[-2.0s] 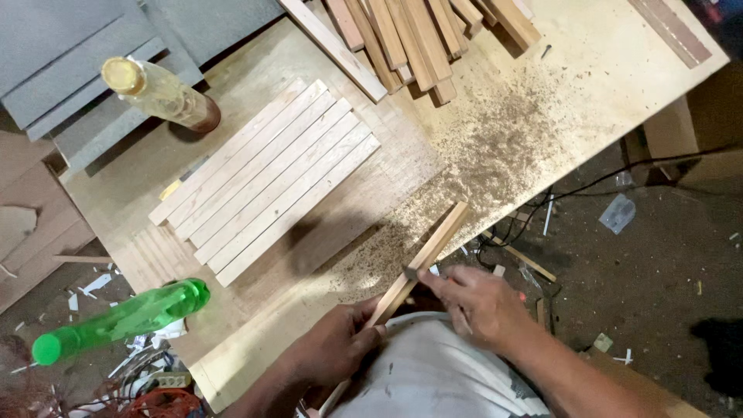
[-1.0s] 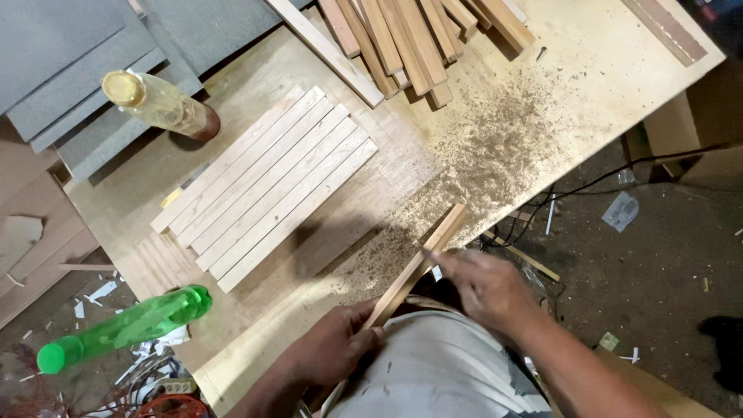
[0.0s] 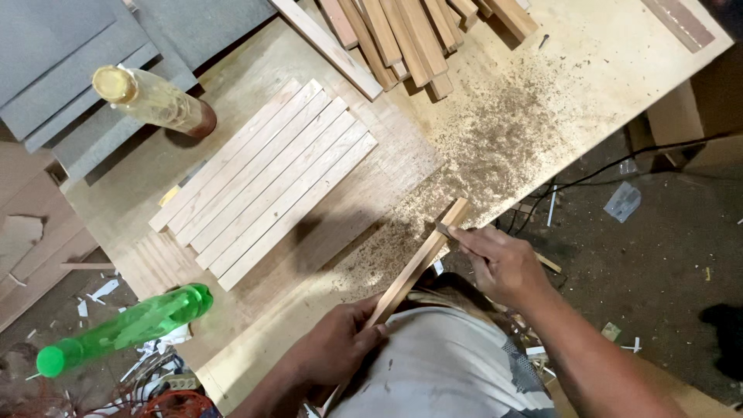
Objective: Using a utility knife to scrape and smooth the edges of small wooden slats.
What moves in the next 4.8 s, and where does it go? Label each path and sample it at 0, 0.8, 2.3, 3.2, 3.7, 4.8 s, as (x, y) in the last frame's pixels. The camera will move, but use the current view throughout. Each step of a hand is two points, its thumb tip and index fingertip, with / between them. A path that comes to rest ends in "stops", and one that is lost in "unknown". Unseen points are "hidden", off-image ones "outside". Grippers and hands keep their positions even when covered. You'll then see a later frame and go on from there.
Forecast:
red and black utility knife: (470, 245) (460, 264) (474, 243) (472, 266) (457, 271) (451, 259)
left hand: (394, 326)/(411, 321) (384, 330)/(412, 316) (384, 328)/(408, 317) (381, 315)/(379, 330) (383, 310)/(384, 333) (378, 306)/(377, 328)
right hand: (471, 255)/(455, 230) (465, 264)/(440, 245) (481, 255)/(457, 226) (468, 273)/(456, 244) (457, 266)/(434, 252) (453, 254)/(422, 236)

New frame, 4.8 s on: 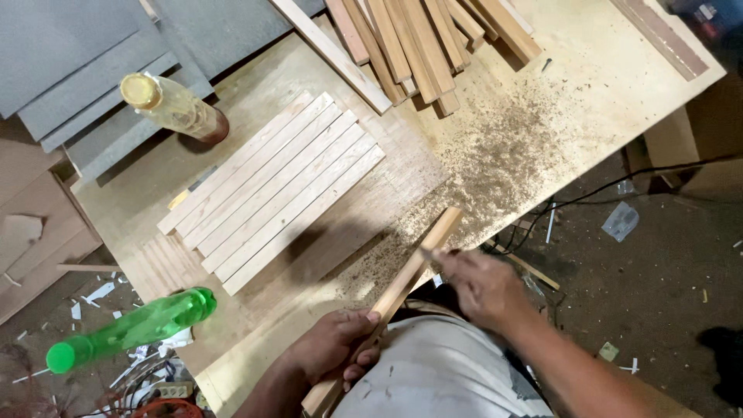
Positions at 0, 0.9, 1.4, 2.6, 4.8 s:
red and black utility knife: (454, 269) (459, 267) (492, 233) (481, 243) hidden
light wooden slat: (384, 309) (382, 308) (384, 310) (384, 311) (317, 127)
left hand: (381, 314)/(379, 336) (377, 315)/(366, 342) (381, 317)/(373, 341) (381, 329)/(398, 338) (307, 152)/(343, 163)
right hand: (455, 265)/(426, 246) (463, 276)/(439, 249) (498, 238)/(491, 218) (474, 252)/(460, 223) unknown

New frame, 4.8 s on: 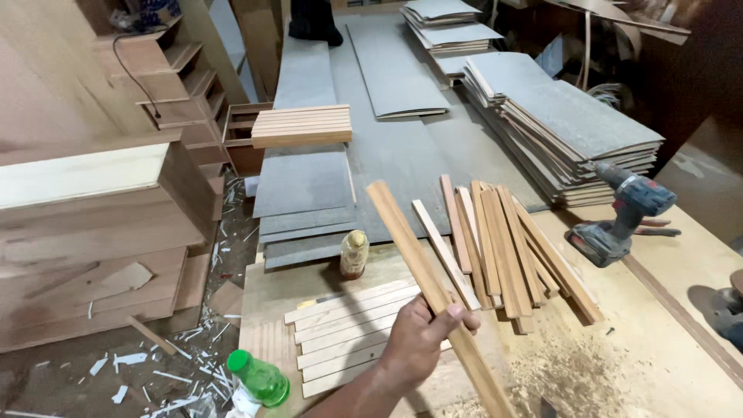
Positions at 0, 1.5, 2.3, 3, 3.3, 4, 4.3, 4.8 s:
light wooden slat: (440, 302) hidden (458, 289) stops
light wooden slat: (366, 370) (366, 370) (366, 370) (366, 370) (390, 365) outside outside outside
left hand: (464, 308)/(478, 323) (471, 374)/(456, 343) outside/(495, 399) (399, 372)/(395, 378) (363, 401)/(356, 372) outside outside outside

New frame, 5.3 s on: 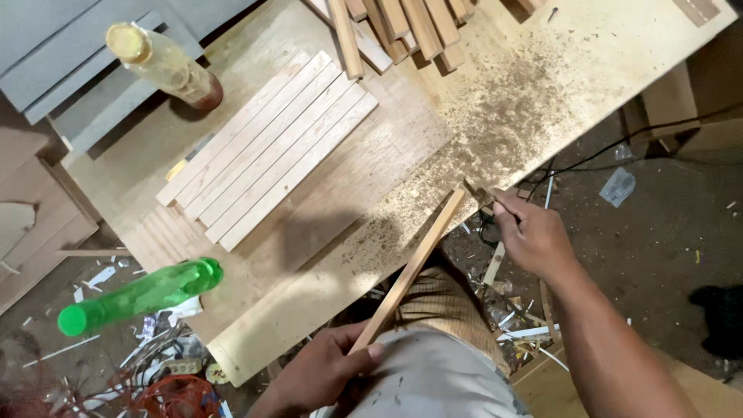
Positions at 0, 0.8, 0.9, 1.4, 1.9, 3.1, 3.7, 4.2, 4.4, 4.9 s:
red and black utility knife: (495, 208) (427, 283) (422, 311) (446, 258) (468, 212) (409, 333) (444, 271) (459, 242) (472, 210) (483, 204)
light wooden slat: (402, 284) (375, 297) (372, 298) (379, 289) (382, 280) (379, 292) (383, 291) (391, 286) (387, 290) (387, 281)
left hand: (381, 346)/(399, 328) (381, 338)/(367, 360) (380, 338)/(367, 361) (372, 342)/(381, 350) (371, 337)/(375, 350) (379, 356)/(382, 352) (379, 353)/(384, 347) (375, 351)/(379, 347) (374, 349)/(380, 344) (371, 350)/(368, 343)
right hand: (495, 212)/(490, 189) (429, 290)/(397, 279) (421, 305)/(383, 300) (444, 260)/(417, 249) (459, 224)/(442, 206) (413, 338)/(381, 327) (442, 284)/(416, 265) (459, 248)/(441, 228) (467, 224)/(458, 200) (481, 207)/(477, 187)

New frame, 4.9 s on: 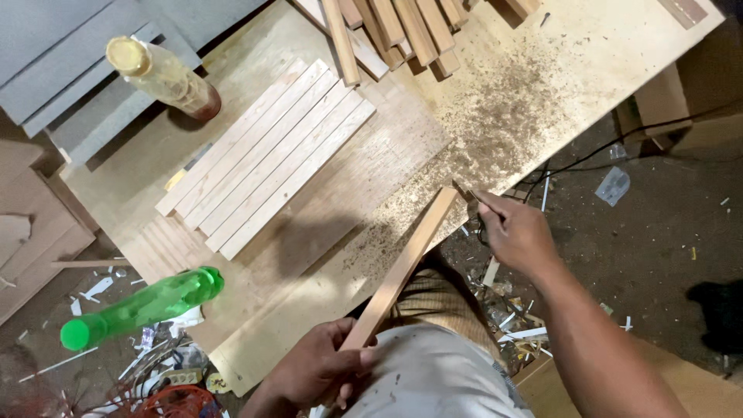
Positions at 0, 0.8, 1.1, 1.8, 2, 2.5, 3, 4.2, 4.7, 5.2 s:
red and black utility knife: (482, 208) (419, 310) (432, 280) (457, 251) (408, 331) (426, 302) (421, 325) (439, 289) (438, 287) (431, 303)
left hand: (375, 356)/(372, 348) (379, 345)/(380, 355) (377, 345)/(384, 354) (376, 356)/(378, 355) (378, 351)/(388, 353) (380, 359)/(366, 368) (380, 361)/(392, 353) (381, 357)/(389, 350) (380, 357)/(397, 326) (378, 358)/(398, 328)
right hand: (481, 210)/(476, 191) (423, 304)/(389, 299) (434, 280)/(406, 268) (454, 260)/(441, 238) (422, 332)/(384, 324) (432, 308)/(403, 300) (427, 335)/(395, 317) (450, 281)/(411, 273) (435, 296)/(405, 282) (442, 282)/(403, 276)

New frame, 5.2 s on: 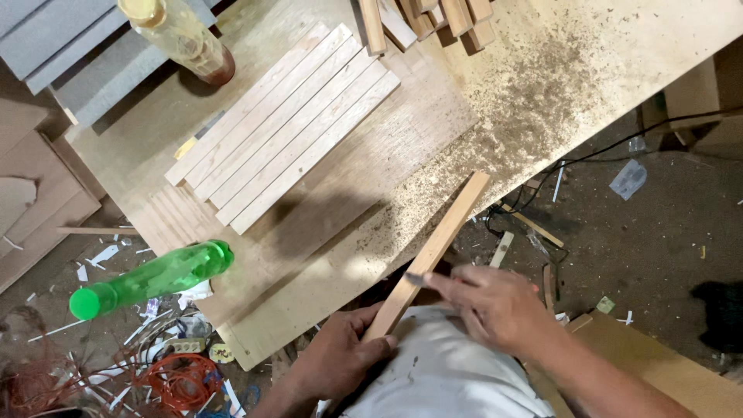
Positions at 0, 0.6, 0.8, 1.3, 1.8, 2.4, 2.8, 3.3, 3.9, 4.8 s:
red and black utility knife: (453, 289) (463, 266) (467, 264) (471, 253) (487, 240) (486, 232) (479, 237) (478, 241) (479, 240) (505, 201)
right hand: (463, 269)/(426, 260) (467, 261)/(438, 250) (466, 271)/(441, 258) (467, 263)/(446, 248) (480, 248)/(454, 228) (487, 238)/(460, 221) (482, 235)/(459, 221) (484, 223)/(454, 213) (478, 239)/(454, 216) (499, 213)/(481, 188)

